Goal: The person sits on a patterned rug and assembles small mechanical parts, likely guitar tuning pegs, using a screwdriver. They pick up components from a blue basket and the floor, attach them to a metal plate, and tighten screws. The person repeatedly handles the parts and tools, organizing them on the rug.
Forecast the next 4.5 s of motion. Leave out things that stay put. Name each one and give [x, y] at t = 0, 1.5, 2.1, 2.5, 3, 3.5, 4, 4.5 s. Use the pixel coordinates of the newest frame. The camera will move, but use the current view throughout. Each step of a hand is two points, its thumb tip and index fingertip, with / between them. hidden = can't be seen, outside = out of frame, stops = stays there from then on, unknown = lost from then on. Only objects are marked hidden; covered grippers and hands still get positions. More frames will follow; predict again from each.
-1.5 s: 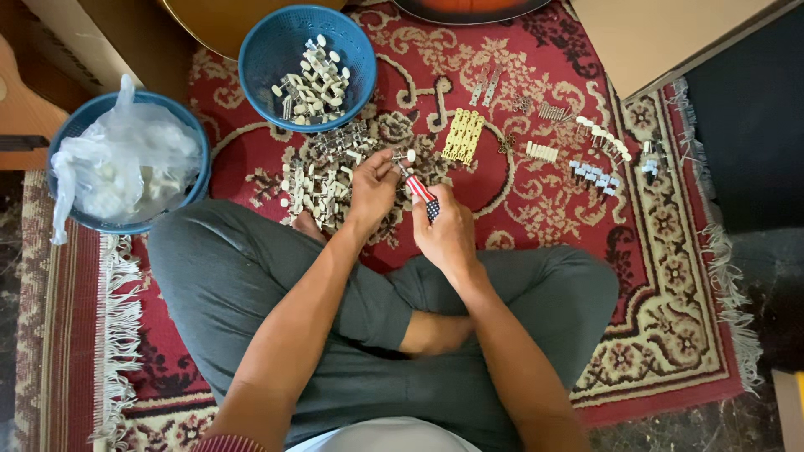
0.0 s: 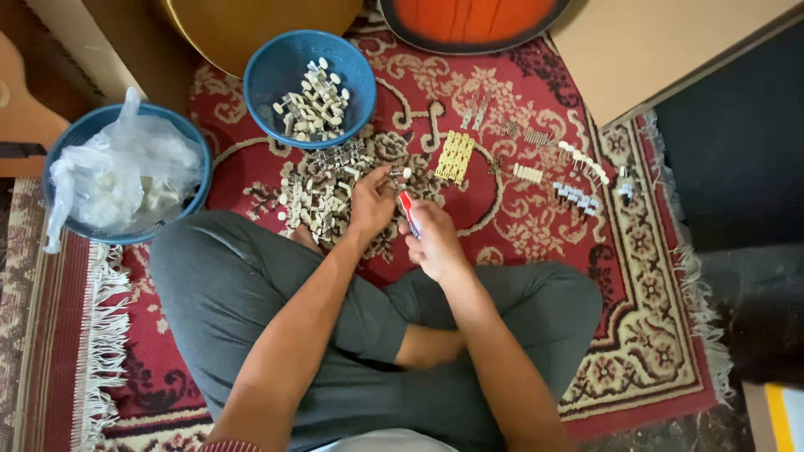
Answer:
flag-patterned screwdriver: [410, 211] hidden [371, 177] [371, 177] [371, 177] [371, 178] hidden hidden
metal tuning machine strip with cream knobs: [397, 183] [377, 170] [385, 185] [379, 186] [376, 184] [374, 182] [381, 180] [382, 187]
left hand: [391, 189]/[402, 168] [384, 179]/[386, 162] [382, 183]/[381, 162] [381, 186]/[383, 162] [387, 183]/[390, 170] [382, 184]/[387, 168] [381, 186]/[383, 163] [383, 191]/[388, 173]
right hand: [412, 204]/[406, 206] [353, 174]/[379, 174] [385, 183]/[375, 171] [386, 185]/[365, 176] [365, 189]/[353, 185] [369, 185]/[366, 160] [377, 175]/[388, 161] [378, 174]/[372, 166]

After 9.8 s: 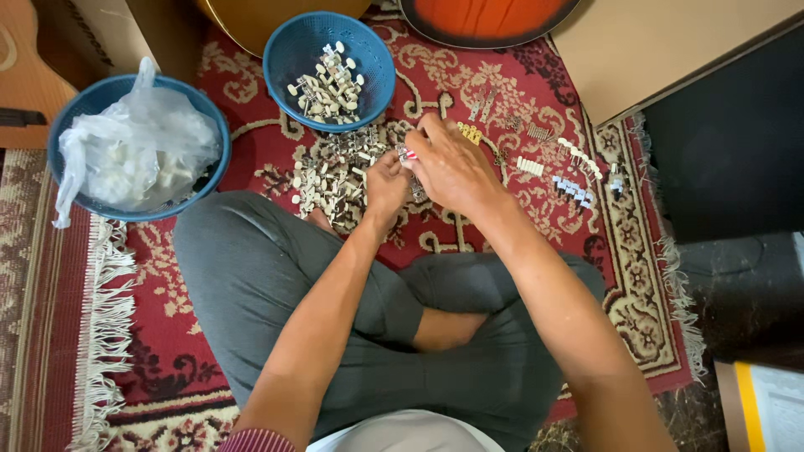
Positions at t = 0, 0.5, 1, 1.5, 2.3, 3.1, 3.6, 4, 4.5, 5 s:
flag-patterned screwdriver: [411, 154] [410, 155] [415, 153] [449, 148] [433, 234] [439, 232] stops
metal tuning machine strip with cream knobs: [412, 175] [410, 174] [412, 174] [410, 171] [434, 189] [443, 213] [437, 205] [447, 206] stops
small metal string post: hidden hidden hidden hidden hidden hidden [534, 160] [539, 146] [543, 132] [557, 130]
tuning key with cream knob: hidden hidden hidden [415, 145] [445, 168] [456, 197] [449, 188] [458, 194] stops
left hand: [410, 168]/[411, 151] [409, 167]/[411, 150] [399, 154]/[407, 150] [397, 155]/[407, 151] [428, 173]/[431, 174] [447, 193]/[453, 193] [431, 187]/[440, 186] [444, 187]/[449, 190] [451, 185]/[453, 189] [447, 191]/[449, 188]
right hand: [423, 161]/[413, 156] [427, 156]/[409, 154] [429, 158]/[416, 156] [453, 150]/[445, 146] [439, 220]/[441, 212] [454, 197]/[453, 194] [538, 171]/[538, 152] [553, 149]/[543, 146] [551, 127]/[543, 126] [562, 120]/[557, 111]

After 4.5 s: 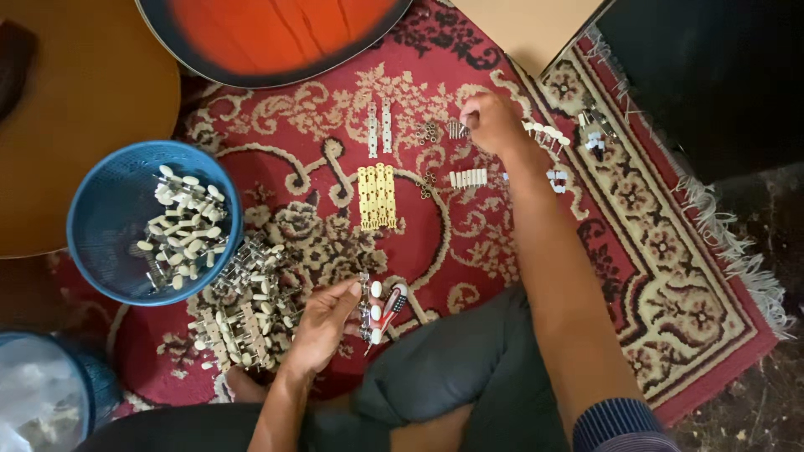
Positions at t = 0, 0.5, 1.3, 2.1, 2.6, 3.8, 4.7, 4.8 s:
metal tuning machine strip with cream knobs: [368, 309] [365, 307] [366, 308] [365, 307] [366, 307] [366, 309] [335, 301] [336, 298]
small metal string post: [462, 129] [476, 125] hidden [484, 125] [483, 123] [485, 126] [477, 123] [477, 123]
tuning key with cream knob: [376, 289] [374, 287] [375, 288] [374, 289] [375, 289] [375, 289] [351, 272] [348, 271]
left hand: [356, 287]/[366, 280] [356, 293]/[364, 276] [356, 293]/[363, 274] [356, 292]/[364, 274] [356, 294]/[362, 274] [356, 290]/[365, 280] [321, 283]/[332, 272] [320, 281]/[333, 273]
right hand: [469, 120]/[459, 120] [476, 110]/[465, 101] [452, 127]/[458, 109] [484, 133]/[489, 108] [489, 134]/[484, 132] [483, 138]/[473, 115] [337, 289]/[327, 290] [335, 290]/[330, 289]

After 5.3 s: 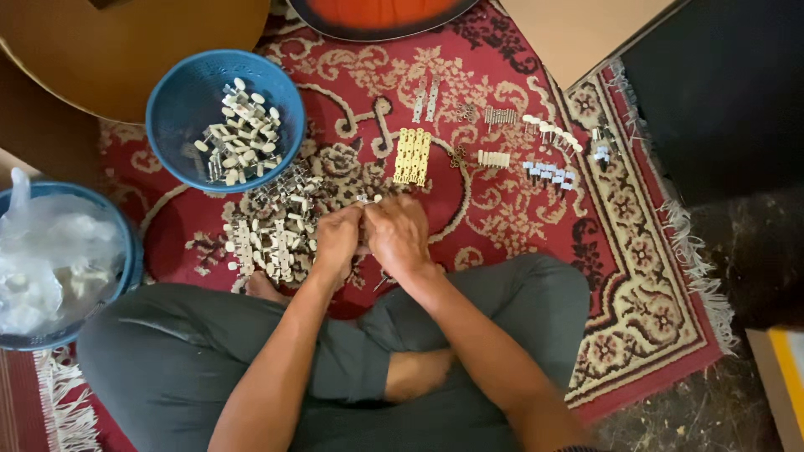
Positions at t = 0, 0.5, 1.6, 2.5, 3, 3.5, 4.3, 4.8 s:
metal tuning machine strip with cream knobs: [363, 220] [362, 227] [371, 218] [374, 221] stops
tuning key with cream knob: [378, 198] hidden [378, 196] [382, 200] hidden hidden [545, 128] [532, 122]
right hand: [371, 216]/[369, 218] [364, 215]/[367, 220] [456, 126]/[458, 126] [445, 111]/[447, 111] [387, 209]/[379, 201] [445, 177]/[432, 180] [538, 129]/[532, 122] [536, 134]/[534, 127]

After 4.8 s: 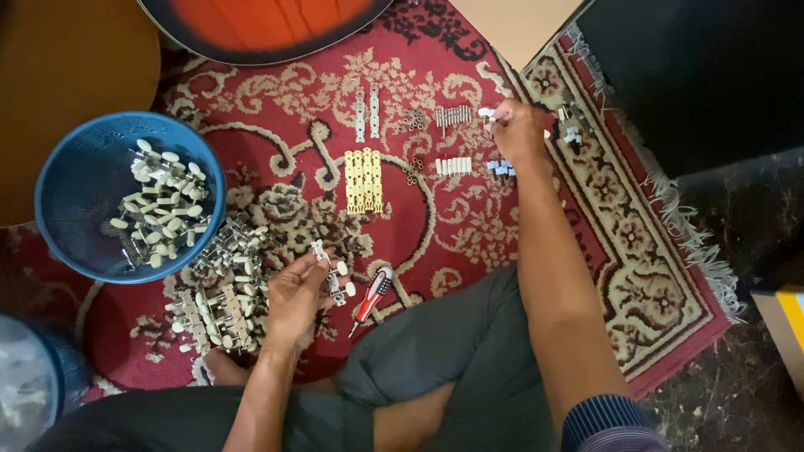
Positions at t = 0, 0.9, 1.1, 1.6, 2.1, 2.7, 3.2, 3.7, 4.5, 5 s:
flag-patterned screwdriver: [372, 298] [372, 298] [372, 298] [372, 298] [372, 298] [370, 294] [366, 263] [337, 279] [335, 280] [340, 286]
metal tuning machine strip with cream knobs: [329, 272] [323, 275] [315, 282] [326, 266] [319, 270] [295, 268] [288, 258] [287, 261] [289, 263] [297, 267]
left hand: [322, 263]/[327, 253] [312, 265]/[319, 257] [309, 265]/[316, 254] [334, 286]/[333, 258] [330, 274]/[334, 256] [308, 274]/[304, 253] [294, 268]/[296, 248] [295, 275]/[297, 256] stops
right hand: [494, 127]/[491, 119] [376, 255]/[364, 258] [330, 304]/[318, 278] [346, 279]/[339, 253] [339, 282]/[328, 253] [375, 310]/[365, 296] [352, 292]/[351, 273] [328, 307]/[327, 287] [326, 310]/[326, 292] [336, 291]/[329, 299]

